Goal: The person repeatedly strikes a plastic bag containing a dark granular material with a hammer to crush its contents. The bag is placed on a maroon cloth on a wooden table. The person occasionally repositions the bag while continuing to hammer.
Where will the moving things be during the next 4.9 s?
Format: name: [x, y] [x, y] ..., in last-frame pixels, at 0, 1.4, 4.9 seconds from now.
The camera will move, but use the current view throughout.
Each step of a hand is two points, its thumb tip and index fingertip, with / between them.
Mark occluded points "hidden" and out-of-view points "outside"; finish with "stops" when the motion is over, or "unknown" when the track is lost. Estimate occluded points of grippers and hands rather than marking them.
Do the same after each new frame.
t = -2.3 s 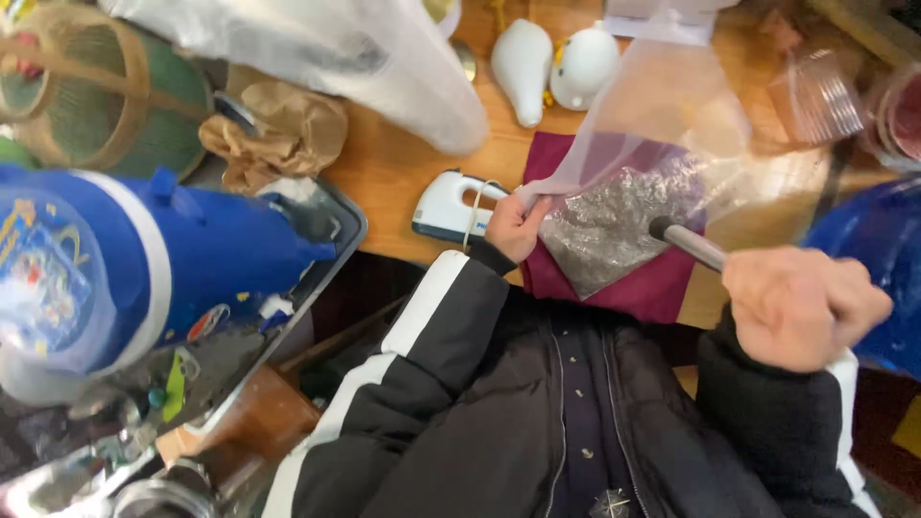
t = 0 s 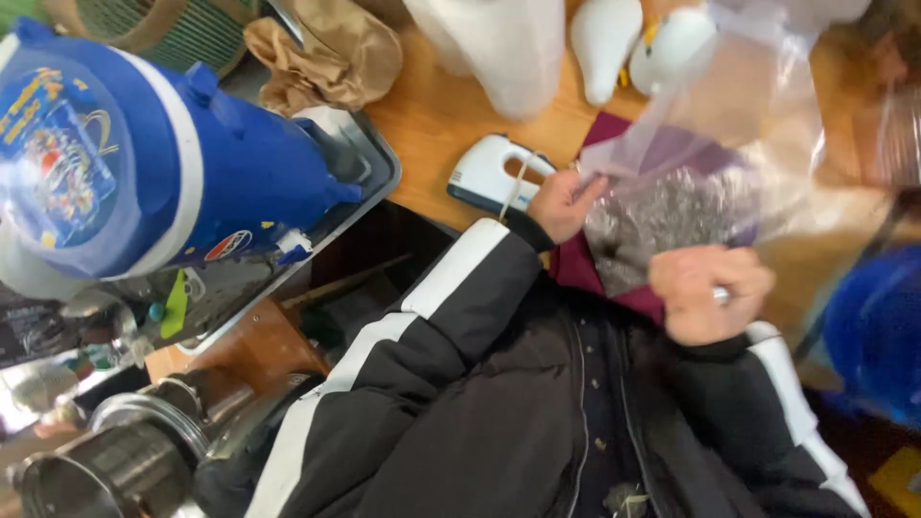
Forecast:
steel muddler (hammer) with black tip: [705, 285] [655, 239] [764, 157]
left hand: [601, 173]/[596, 195] [599, 178]/[623, 174] [601, 170]/[624, 165]
right hand: [629, 274]/[645, 317] [663, 227]/[660, 279] [857, 143]/[845, 157]

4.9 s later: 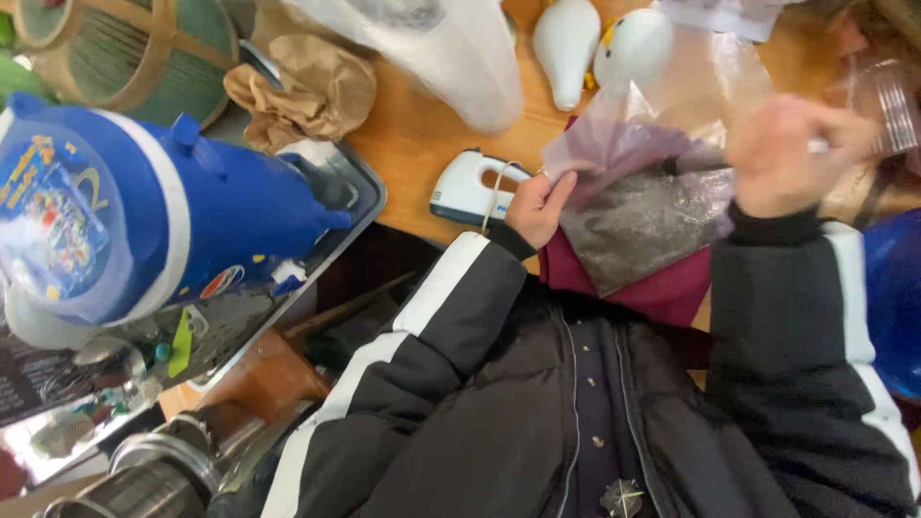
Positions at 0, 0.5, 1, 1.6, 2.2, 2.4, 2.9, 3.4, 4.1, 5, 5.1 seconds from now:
clear plastic bag of dark granules: [655, 180] [665, 184] [667, 193] [661, 201] [660, 200] [665, 195] [661, 192] [676, 203] [702, 209] [672, 221] [680, 220]
steel muddler (hammer) with black tip: [734, 157] [784, 177] [772, 210] [779, 238] [842, 275] [791, 316] [746, 302] [764, 311] [805, 279] [783, 278] [803, 281]
left hand: [576, 180]/[599, 174] [579, 179]/[602, 174] [584, 181]/[608, 176] [583, 181]/[608, 178] [580, 180]/[604, 177] [583, 181]/[607, 178] [585, 185]/[606, 181] [585, 187]/[604, 184] [681, 169]/[701, 106] [704, 175]/[743, 161] [733, 171]/[737, 167]
right hand: [820, 137]/[812, 151] [870, 149]/[853, 197] [844, 171]/[831, 211] [891, 232]/[841, 234] outside [845, 217]/[852, 226] [781, 219]/[774, 221] [791, 221]/[789, 222] [780, 241]/[774, 235] [751, 252]/[745, 247] [776, 253]/[770, 246]

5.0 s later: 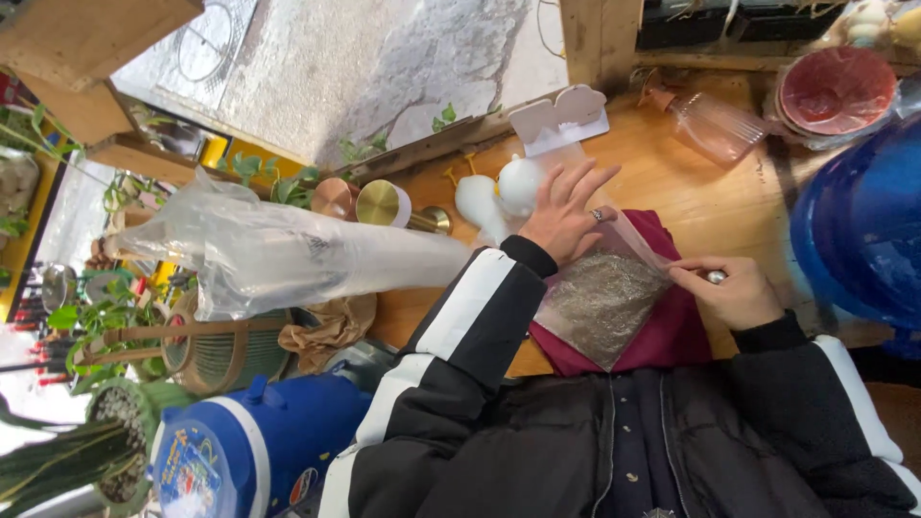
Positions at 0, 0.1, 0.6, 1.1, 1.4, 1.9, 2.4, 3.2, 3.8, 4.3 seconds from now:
clear plastic bag of dark granules: [597, 281] [600, 278] [596, 274] [571, 282] [570, 280] [570, 283] [566, 267] [557, 264] [563, 273] [557, 274]
steel muddler (hammer) with black tip: [715, 279] [729, 274] [760, 263] [683, 274] [675, 268] [635, 270] [615, 243] [594, 229] [613, 267] [677, 273]
left hand: [596, 239]/[609, 219] [607, 229]/[608, 225] [601, 278]/[611, 277] [605, 322]/[598, 300] [595, 330]/[583, 300] [585, 331]/[573, 307] [583, 325]/[577, 302] [634, 344]/[628, 306] [629, 347]/[618, 307] [600, 327]/[584, 293]
right hand: [674, 272]/[671, 269] [690, 264]/[687, 260] [718, 252]/[721, 274] [720, 264]/[714, 279] [701, 246]/[716, 302] [638, 251]/[644, 268] [614, 222]/[630, 260] [593, 210]/[616, 235] [604, 241]/[630, 274] [696, 252]/[701, 263]

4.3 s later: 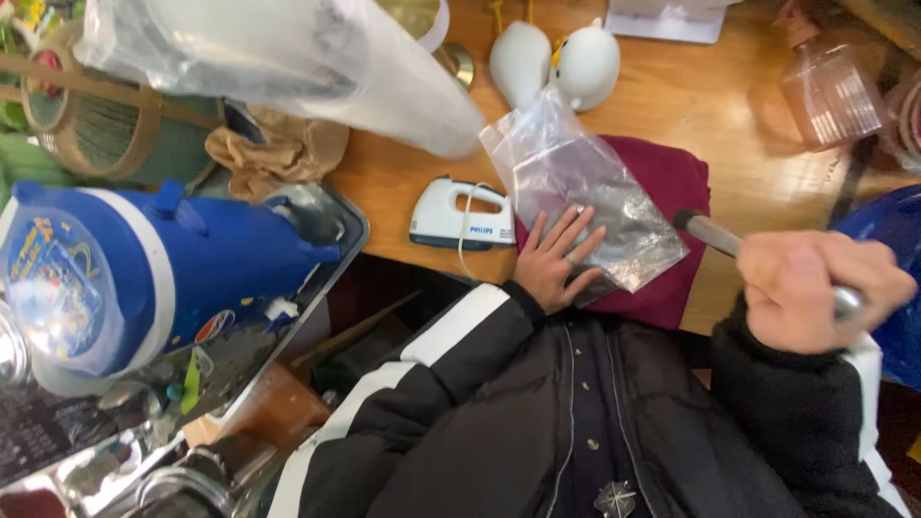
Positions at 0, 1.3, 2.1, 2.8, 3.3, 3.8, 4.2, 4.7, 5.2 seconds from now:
clear plastic bag of dark granules: [583, 194] [585, 188] [580, 196] [575, 190] [570, 186] [572, 191] [571, 173] [552, 183] [556, 179]
steel muddler (hammer) with black tip: [740, 249] [714, 267] [709, 301] [661, 260] [657, 234] [642, 230] [648, 196] [635, 199] [635, 210]
left hand: [602, 267]/[605, 227] [596, 259]/[593, 211] [578, 265]/[580, 227] [586, 305]/[608, 275] [582, 299]/[606, 277] [609, 314]/[619, 256] [611, 316]/[627, 259] [612, 253]/[632, 247] [603, 263]/[620, 254]
right hand: [777, 234]/[777, 249] [740, 262]/[753, 306] [756, 316]/[773, 341] [686, 255]/[693, 298] [684, 239]/[712, 290] [640, 206]/[650, 246] [634, 179]/[654, 222] [610, 167]/[640, 206] [675, 173]/[641, 211]

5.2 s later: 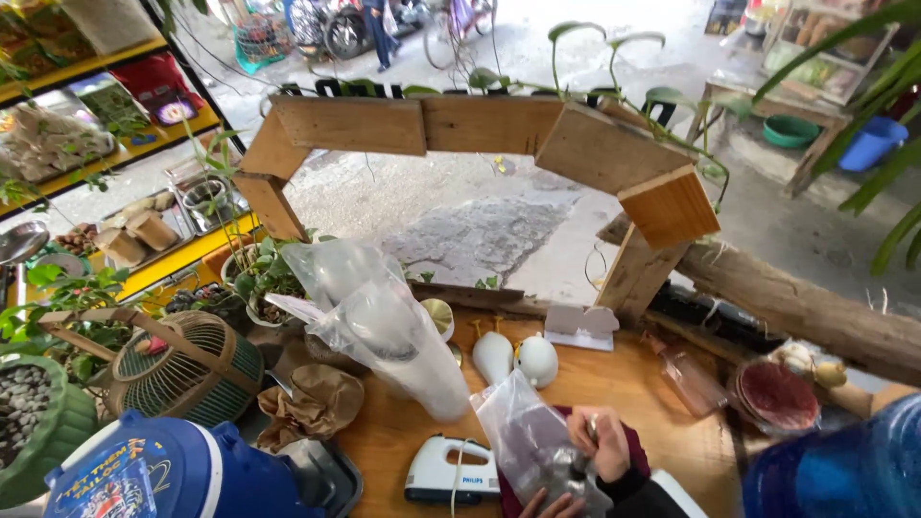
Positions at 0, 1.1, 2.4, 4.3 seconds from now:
clear plastic bag of dark granules: [530, 439] [535, 443] [542, 453] [543, 452]
steel muddler (hammer) with black tip: [586, 443] [586, 457] [613, 499] outside
left hand: [578, 517]/[590, 507] outside outside outside/[550, 509]
right hand: [600, 415]/[590, 447] [591, 426]/[598, 461] [622, 483]/[633, 490] outside

